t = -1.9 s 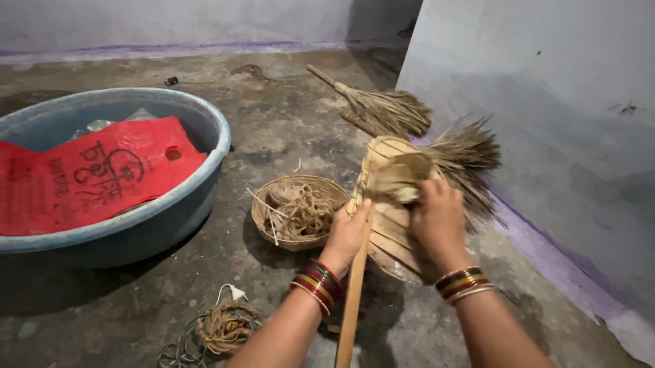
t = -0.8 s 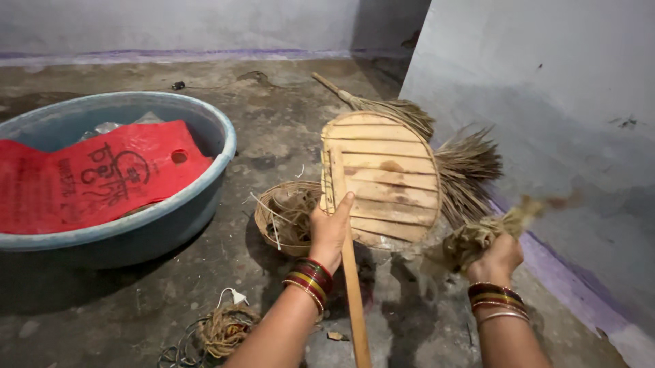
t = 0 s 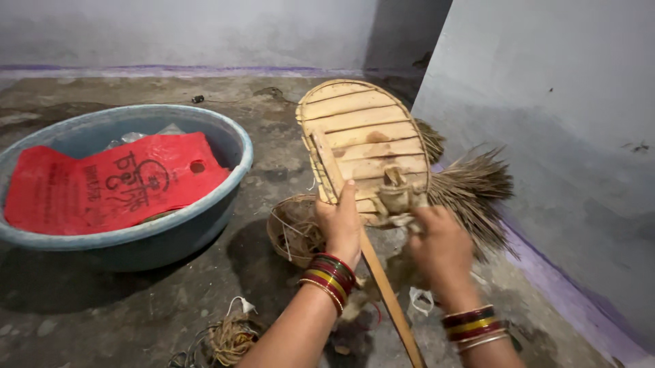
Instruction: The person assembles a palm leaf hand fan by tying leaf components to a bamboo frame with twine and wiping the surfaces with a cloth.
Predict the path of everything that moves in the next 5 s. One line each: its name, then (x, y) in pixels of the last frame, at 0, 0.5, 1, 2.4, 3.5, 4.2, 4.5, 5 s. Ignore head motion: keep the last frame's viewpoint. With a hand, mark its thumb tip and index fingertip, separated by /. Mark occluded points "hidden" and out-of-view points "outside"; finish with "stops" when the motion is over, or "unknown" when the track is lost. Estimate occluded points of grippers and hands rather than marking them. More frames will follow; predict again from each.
palm leaf hand fan: (360, 158) (373, 157) (365, 133) (515, 134) (468, 144) (363, 59) (350, 63) (308, 61)
beige cloth rag: (399, 210) (510, 210) (408, 236) (441, 206) (439, 196) (402, 200) (392, 197) (394, 226)
left hand: (350, 182)/(346, 180) (351, 176)/(357, 183) (363, 174)/(355, 169) (423, 227)/(422, 218) (429, 213)/(428, 187) (360, 126)/(377, 143) (358, 134)/(370, 144) (327, 114)/(336, 129)
right hand: (409, 229)/(409, 213) (544, 187)/(537, 185) (398, 213)/(404, 201) (471, 198)/(435, 205) (445, 203)/(425, 201) (389, 208)/(398, 201) (381, 229)/(394, 211) (381, 241)/(383, 233)

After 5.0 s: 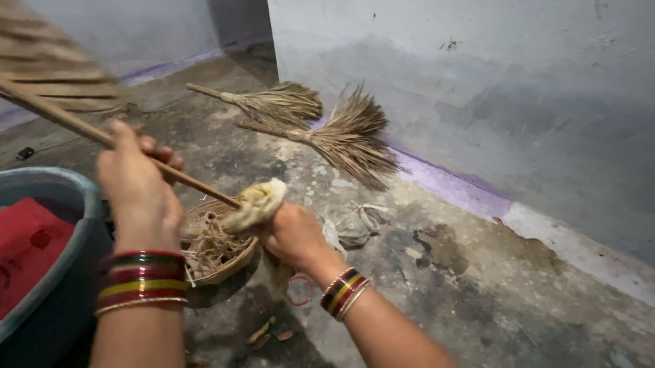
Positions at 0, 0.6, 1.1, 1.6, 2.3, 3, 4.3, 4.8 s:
palm leaf hand fan: (43, 74) (29, 94) (253, 109) (228, 135) (311, 120) (261, 138) (5, 129) (233, 75)
beige cloth rag: (258, 206) (329, 128) (325, 99) (270, 169) (274, 162) (276, 193) (245, 206) (303, 158)
left hand: (114, 126)/(140, 137) (183, 143)/(163, 134) (302, 207)/(293, 178) (289, 208)/(296, 207) (330, 239)/(337, 238) (298, 224)/(303, 213) (146, 143)/(169, 124) (262, 171)/(291, 174)
right hand: (250, 227)/(251, 217) (325, 137)/(333, 120) (283, 127)/(307, 95) (278, 184)/(271, 155) (301, 162)/(288, 148) (288, 199)/(276, 180) (226, 214)/(230, 208) (283, 160)/(279, 165)

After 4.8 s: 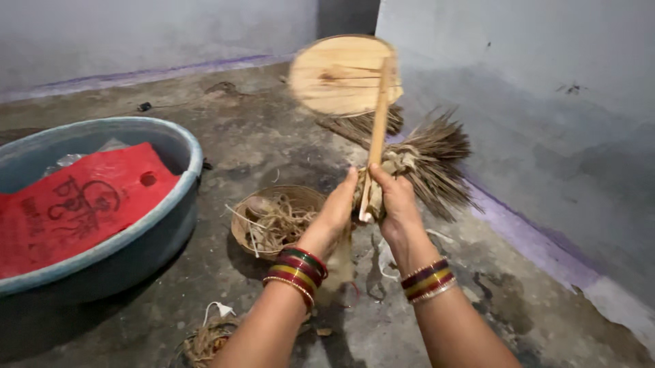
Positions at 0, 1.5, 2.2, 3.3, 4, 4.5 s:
palm leaf hand fan: (350, 80) (230, 92) (268, 66) (308, 53) (318, 67) (247, 71)
beige cloth rag: (394, 169) (320, 172) (323, 190) (312, 201) (334, 167) (352, 175)
left hand: (350, 172)/(373, 181) (290, 146)/(292, 148) (270, 128)/(291, 150) (270, 124)/(286, 125) (300, 153)/(315, 147) (257, 131)/(267, 131)
right hand: (374, 166)/(368, 170) (306, 202)/(320, 195) (298, 191)/(287, 189) (292, 208)/(288, 204) (320, 171)/(316, 178) (336, 185)/(331, 180)

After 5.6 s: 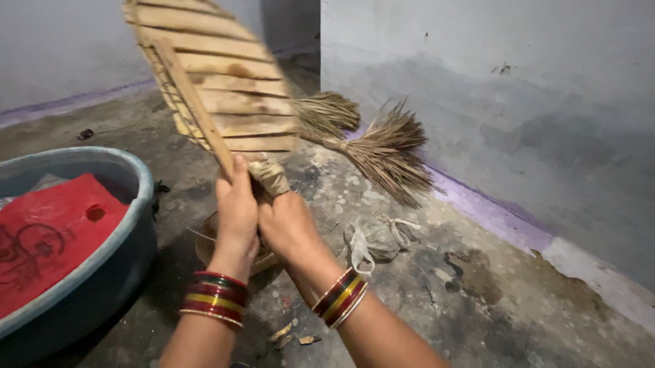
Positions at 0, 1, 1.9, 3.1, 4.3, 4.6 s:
palm leaf hand fan: (217, 80) (182, 105) (160, 125) (233, 113) (219, 130) (172, 122)
beige cloth rag: (269, 178) (235, 180) (241, 196) (239, 161) (259, 157) (223, 181)
left hand: (236, 158)/(246, 163) (220, 166)/(232, 166) (195, 162)/(212, 163) (225, 159)/(235, 148) (240, 167)/(246, 160) (180, 152)/(202, 152)
right hand: (263, 200)/(259, 187) (237, 207)/(242, 201) (225, 214)/(241, 224) (224, 189)/(228, 173) (244, 159)/(238, 176) (210, 195)/(212, 197)

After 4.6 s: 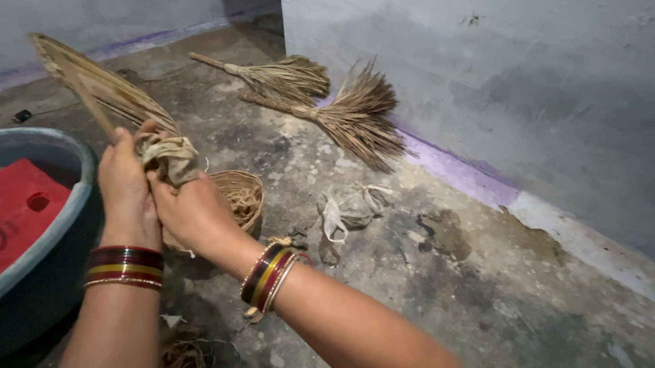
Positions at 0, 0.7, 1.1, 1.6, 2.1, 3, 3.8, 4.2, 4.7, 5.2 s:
palm leaf hand fan: (100, 92) (67, 88) (92, 89) (50, 114) (164, 94) outside hidden hidden hidden hidden
beige cloth rag: (169, 158) (192, 167) (213, 155) (211, 133) (203, 102) hidden hidden hidden hidden hidden
left hand: (116, 129)/(145, 127) (124, 124)/(145, 134) (157, 135)/(170, 124) (169, 132)/(163, 116) (162, 93)/(144, 69) (131, 70)/(94, 70) unknown
right hand: (153, 175)/(159, 177) (167, 184)/(181, 192) (184, 160)/(186, 162) (187, 145)/(190, 154) (181, 109)/(175, 113) outside unknown

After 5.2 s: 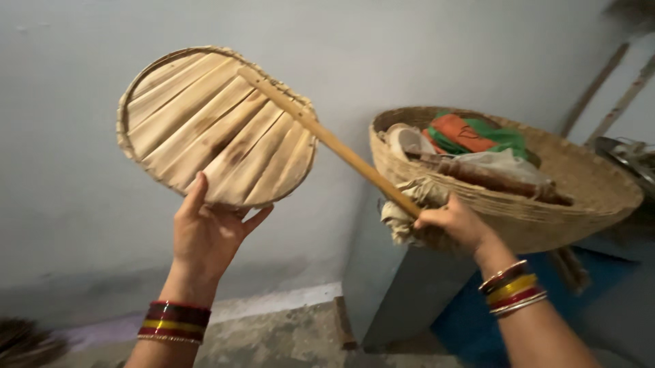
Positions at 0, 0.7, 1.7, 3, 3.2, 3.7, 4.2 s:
palm leaf hand fan: (220, 131) (397, 76) (439, 119) (425, 119) stops
beige cloth rag: (411, 210) (570, 154) (577, 85) (454, 88) (444, 81) (435, 45) (319, 185)
left hand: (201, 175)/(232, 156) (378, 92)/(393, 98) (445, 129)/(419, 109) (457, 85)/(449, 93) (428, 68)/(430, 70) (402, 48)/(411, 55) (298, 169)/(316, 181)
right hand: (420, 220)/(410, 205) (582, 145)/(577, 156) (573, 78)/(577, 79) (454, 72)/(444, 80) (455, 70)/(442, 77) (468, 17)/(463, 4) (327, 139)/(314, 130)

